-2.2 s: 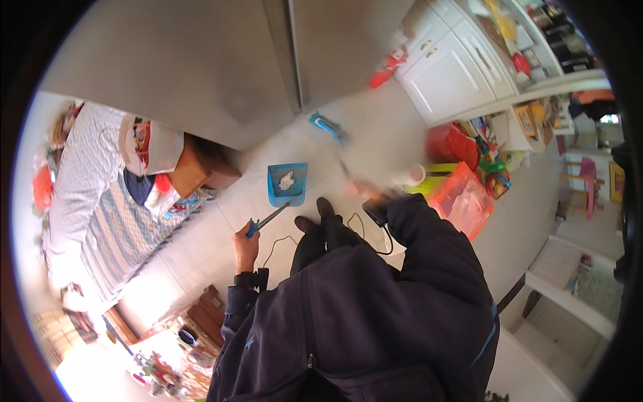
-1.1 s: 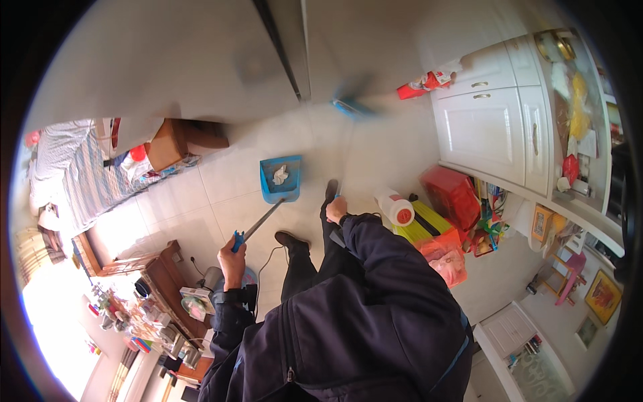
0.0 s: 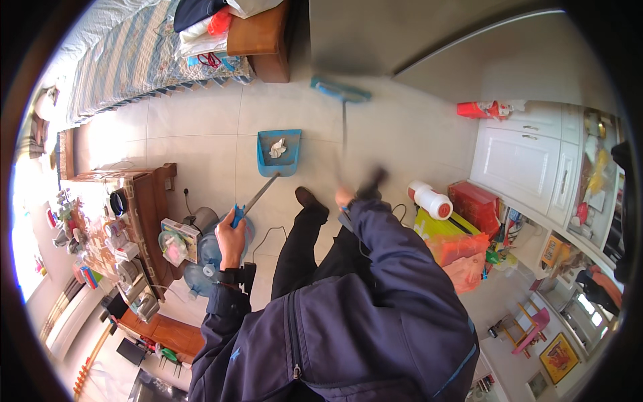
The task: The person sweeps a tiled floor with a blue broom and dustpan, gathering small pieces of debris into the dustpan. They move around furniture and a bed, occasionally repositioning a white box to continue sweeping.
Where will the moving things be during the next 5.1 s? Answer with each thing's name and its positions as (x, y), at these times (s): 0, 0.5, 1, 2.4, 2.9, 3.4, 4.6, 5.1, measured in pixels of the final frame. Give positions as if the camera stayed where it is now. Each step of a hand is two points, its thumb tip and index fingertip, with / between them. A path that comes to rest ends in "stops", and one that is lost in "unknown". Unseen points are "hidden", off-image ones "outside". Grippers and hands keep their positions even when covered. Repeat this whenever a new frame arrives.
blue broom: (342, 91) (353, 123) (479, 153) (481, 169) (474, 165) (462, 173) (291, 163) (265, 129)
blue long-handled dustpan: (278, 154) (301, 160) (415, 151) (445, 160) (430, 167) (427, 168) (269, 239) (243, 219)
left hand: (243, 221)/(235, 209) (260, 214)/(254, 200) (365, 178)/(356, 163) (404, 184)/(398, 167) (392, 193)/(383, 175) (379, 203)/(370, 186) (261, 285)/(252, 275) (256, 260)/(249, 257)
right hand: (338, 204)/(341, 203) (371, 211)/(376, 216) (451, 206)/(448, 214) (436, 212)/(436, 211) (449, 225)/(446, 234) (421, 208)/(420, 217) (302, 215)/(304, 223) (305, 180)/(310, 191)

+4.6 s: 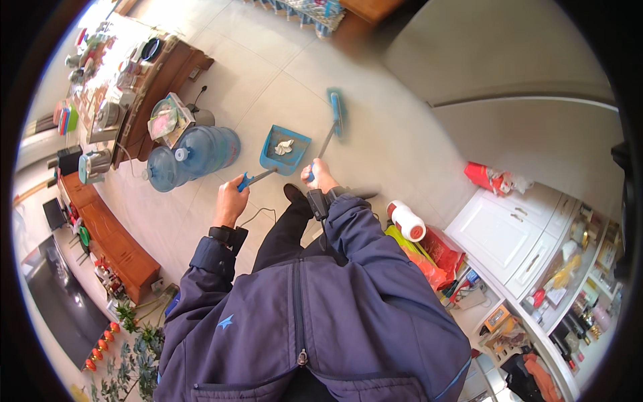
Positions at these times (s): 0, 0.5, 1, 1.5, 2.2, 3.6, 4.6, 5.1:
blue broom: (337, 113) (334, 77) (290, 55) (273, 61) (280, 57) (250, 92) (302, 134) (285, 212)
blue long-handled dustpan: (284, 151) (286, 136) (286, 136) (286, 136) (286, 136) (268, 165) (256, 186) (254, 200)
left hand: (246, 187)/(243, 175) (252, 167)/(247, 162) (252, 169)/(249, 166) (251, 168)/(247, 165) (250, 174)/(250, 171) (227, 214)/(223, 209) (208, 254)/(206, 248) (212, 266)/(208, 260)
right hand: (314, 159)/(312, 165) (335, 134)/(334, 144) (323, 125)/(323, 135) (320, 114)/(326, 123) (346, 98)/(352, 105) (304, 127)/(311, 128) (314, 196)/(321, 203) (316, 268)/(316, 278)

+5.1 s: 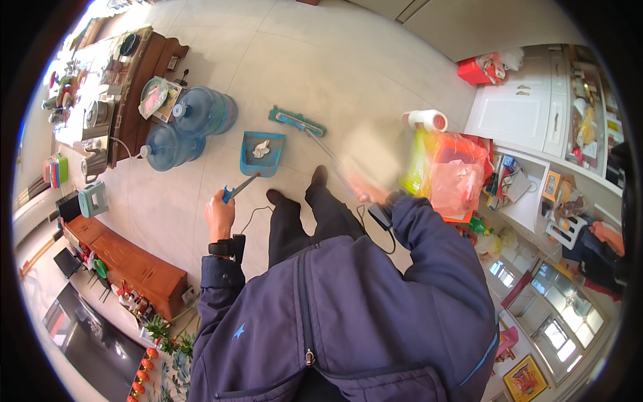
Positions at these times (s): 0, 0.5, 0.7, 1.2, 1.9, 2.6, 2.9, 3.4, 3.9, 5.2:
blue broom: (298, 123) (339, 85) (332, 109) (294, 156) (363, 124) (350, 93) (355, 99) (360, 102) (344, 140) (377, 100)
blue long-handled dustpan: (261, 154) (269, 164) (268, 169) (283, 175) (304, 171) (316, 135) stops
left hand: (231, 199)/(225, 194) (232, 221)/(228, 216) (235, 230)/(230, 223) (248, 236)/(247, 229) (283, 234)/(279, 226) (295, 177)/(295, 163) (314, 194)/(314, 175) (333, 196)/(331, 195) (341, 194)/(342, 197) (343, 172)/(341, 181)
right hand: (351, 175)/(354, 186) (351, 146)/(351, 158) (331, 177)/(332, 188) (319, 225)/(318, 235) (356, 188)/(355, 197) (347, 178)/(347, 187) (333, 181)/(332, 186) (343, 187)/(339, 189) (354, 199)/(355, 199) (389, 184)/(391, 183)

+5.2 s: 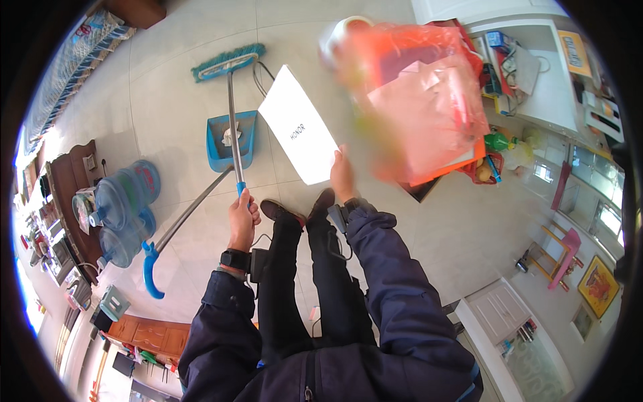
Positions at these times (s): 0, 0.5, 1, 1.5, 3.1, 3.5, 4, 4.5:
blue broom: (229, 63) (265, 98) (294, 96) (281, 96) (292, 109) (289, 92) (303, 156) (306, 173)
white HONOR paper bag: (298, 127) (403, 91) (418, 89) (421, 95) (443, 93) stops
left hand: (245, 189)/(251, 201) (278, 245)/(283, 256) (295, 255)/(300, 267) (290, 254)/(292, 266) (303, 260)/(306, 272) (304, 249)/(309, 245) (177, 251)/(143, 249) (177, 247)/(172, 243)
right hand: (336, 153)/(339, 150) (475, 156)/(478, 155) (412, 145)/(421, 122) (454, 133)/(483, 157) (435, 177)/(426, 185) (319, 195)/(320, 199) (364, 253)/(364, 258) (316, 259)/(316, 265)

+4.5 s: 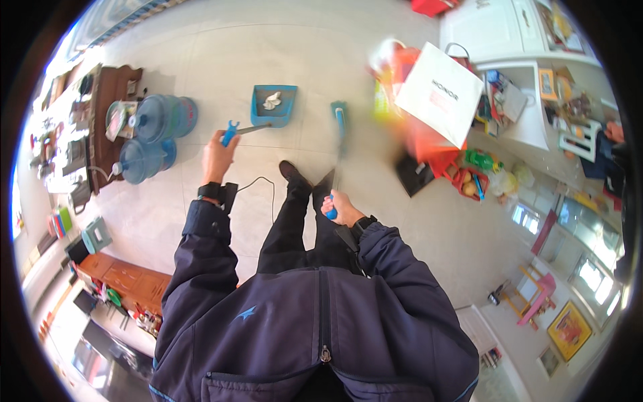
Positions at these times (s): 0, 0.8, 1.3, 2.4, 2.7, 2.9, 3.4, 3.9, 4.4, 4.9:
blue broom: (341, 126) (252, 81) (228, 178) (292, 248) (247, 259) (230, 252) (297, 253) (283, 216) (313, 263) (291, 291)
blue long-handled dustpan: (273, 106) (245, 165) (232, 206) (281, 248) (284, 263) (288, 269) (289, 262) (300, 263) (321, 272) (330, 278)
left hand: (237, 137)/(228, 138) (222, 241)/(217, 240) (238, 289)/(235, 289) (299, 318)/(296, 317) (314, 329)/(312, 328) (319, 333)/(318, 332) (317, 326)/(316, 326) (336, 329)/(335, 328) (361, 327)/(360, 326) (378, 323)/(377, 322)
right hand: (329, 193)/(328, 197) (288, 133)/(287, 134) (307, 189)/(308, 190) (344, 234)/(346, 234) (313, 235)/(315, 232) (283, 224)/(284, 223) (357, 227)/(361, 223) (342, 203)/(347, 203) (365, 255)/(367, 256) (332, 261)/(336, 257)

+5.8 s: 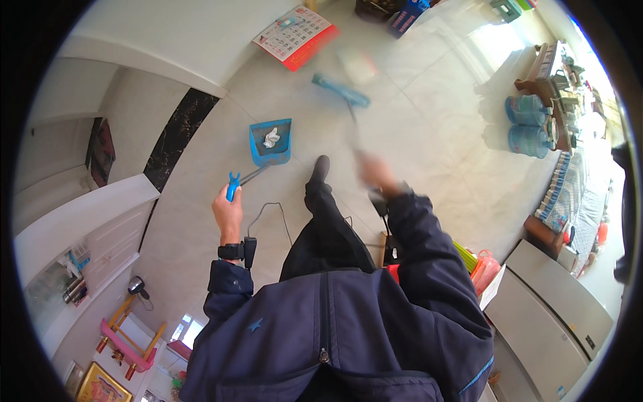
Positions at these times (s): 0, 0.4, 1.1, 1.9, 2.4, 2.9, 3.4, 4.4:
blue broom: (342, 91) (300, 94) (258, 68) (272, 147) (355, 119) (300, 193) (392, 189) (347, 209)
blue long-handled dustpan: (270, 142) (248, 125) (191, 119) (203, 138) (251, 151) (239, 184) (288, 201) (276, 223)
left hand: (238, 185)/(233, 185) (210, 173)/(207, 175) (165, 170)/(163, 168) (170, 175)/(169, 172) (189, 188)/(185, 184) (190, 207)/(188, 205) (224, 224)/(221, 218) (215, 246)/(212, 237)
right hand: (361, 162)/(362, 169) (327, 169)/(330, 176) (261, 128)/(265, 129) (310, 229)/(313, 235) (342, 179)/(343, 181) (301, 270)/(300, 272) (353, 252)/(349, 254) (299, 264)/(300, 265)

